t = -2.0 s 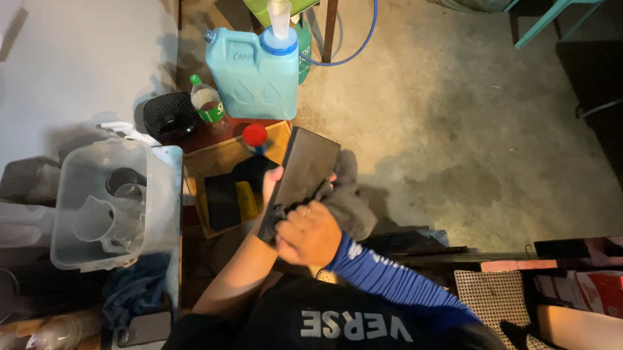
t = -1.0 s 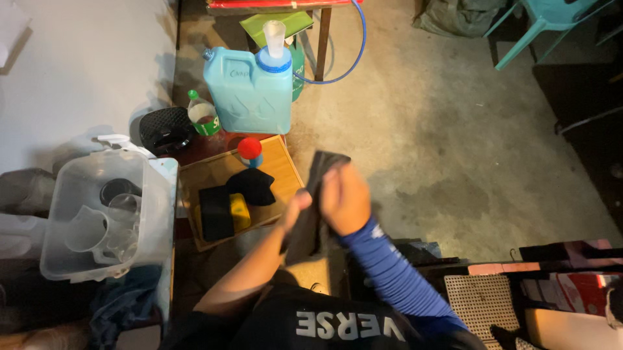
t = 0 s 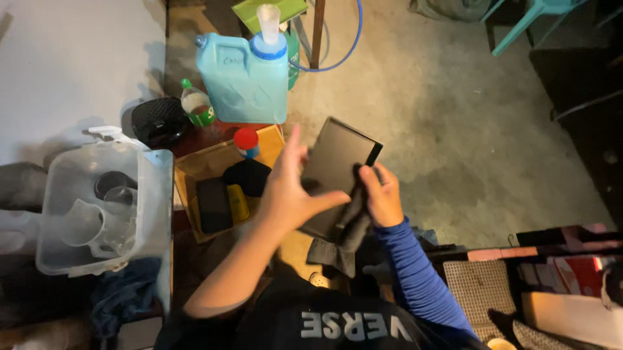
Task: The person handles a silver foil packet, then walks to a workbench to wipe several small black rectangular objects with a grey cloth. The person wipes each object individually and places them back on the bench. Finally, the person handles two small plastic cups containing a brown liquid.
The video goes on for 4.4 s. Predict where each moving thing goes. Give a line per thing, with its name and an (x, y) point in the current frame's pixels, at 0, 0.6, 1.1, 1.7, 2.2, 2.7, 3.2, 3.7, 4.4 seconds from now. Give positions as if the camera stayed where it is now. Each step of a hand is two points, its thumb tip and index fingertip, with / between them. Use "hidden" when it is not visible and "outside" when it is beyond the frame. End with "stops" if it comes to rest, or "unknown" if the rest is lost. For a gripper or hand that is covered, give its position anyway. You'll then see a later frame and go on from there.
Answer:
flat black rectangular slab with glossy face: (339, 178) (270, 190) (209, 194) (193, 179) (206, 200) (238, 195) (251, 145) (248, 130) (248, 130)
dark grey wiping cloth: (343, 238) (298, 207) (286, 208) (260, 146) (250, 159) (250, 159) (250, 159) (250, 159) (279, 177)
left hand: (339, 197)/(293, 135) (298, 220)/(241, 190) (238, 208)/(197, 207) (219, 193)/(180, 201) (208, 215)/(202, 224) (239, 214)/(233, 218) (243, 181)/(244, 185) (231, 182)/(233, 188) (263, 188)/(264, 187)
right hand: (362, 170)/(357, 165) (293, 187)/(302, 187) (291, 198)/(298, 199) (268, 142)/(274, 148) (217, 211)/(225, 212) (254, 211)/(257, 204) (268, 160)/(271, 157) (259, 164)/(265, 161) (294, 190)/(291, 186)

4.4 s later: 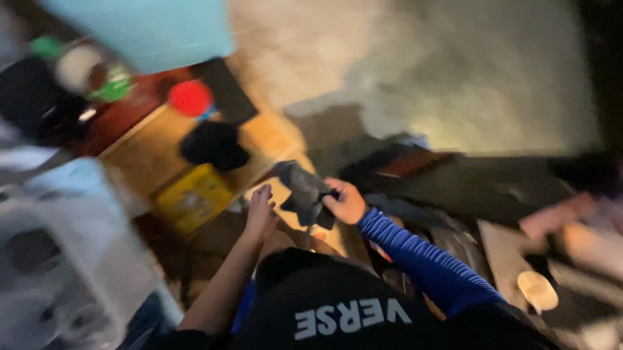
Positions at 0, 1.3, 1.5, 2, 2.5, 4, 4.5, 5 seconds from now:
dark grey wiping cloth: (305, 192) (488, 261) (533, 232) (562, 275) stops
translucent nozzle cap: (536, 290) (564, 335) outside outside outside outside outside outside
squeeze bottle of dark brown sauce: hidden (544, 320) (544, 320) (544, 320) (559, 347) outside stops
left hand: (278, 190)/(275, 180) (518, 252)/(500, 239) (538, 248)/(537, 212) outside outside (532, 336)/(523, 325) (450, 334)/(483, 300) (415, 325)/(402, 304)
right hand: (326, 198)/(320, 191) (537, 326)/(582, 342) outside outside outside outside outside outside

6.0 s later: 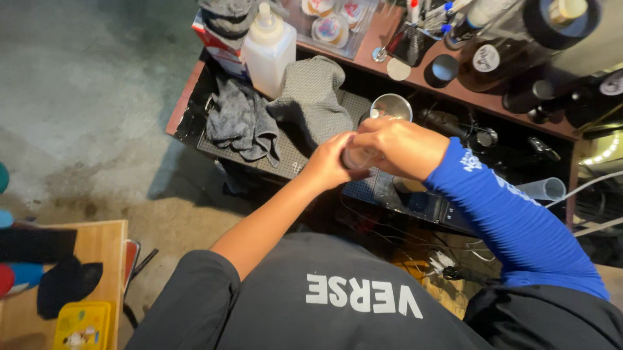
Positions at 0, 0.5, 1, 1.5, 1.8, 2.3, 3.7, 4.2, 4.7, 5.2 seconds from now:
dark grey wiping cloth: (241, 122) (241, 122) (241, 122) (241, 122) (241, 122) (241, 122) (209, 207) (195, 234) (223, 219) (236, 161)
translucent nozzle cap: (366, 136) (362, 157) (358, 156) (359, 162) (363, 153) hidden (268, 151) (228, 118) (190, 88) (190, 88)
squeeze bottle of dark brown sauce: (356, 156) (355, 164) (352, 164) (350, 166) (353, 160) (354, 178) (269, 173) (187, 97) (202, 103) (202, 103)
left hand: (372, 175)/(362, 135) (367, 183)/(365, 143) (368, 182)/(361, 147) (358, 177)/(361, 145) (364, 180)/(359, 144) (348, 191)/(360, 164) (194, 190)/(189, 194) (178, 219)/(188, 213) (212, 205)/(220, 203) (215, 167)/(213, 154)
right hand: (376, 162)/(353, 144) (360, 162)/(375, 151) (352, 152)/(363, 139) (349, 176)/(352, 121) (352, 158)/(367, 126) (357, 183)/(365, 155) (269, 155)/(263, 145) (176, 79)/(172, 44) (285, 80)/(297, 63) (275, 209)/(280, 204)

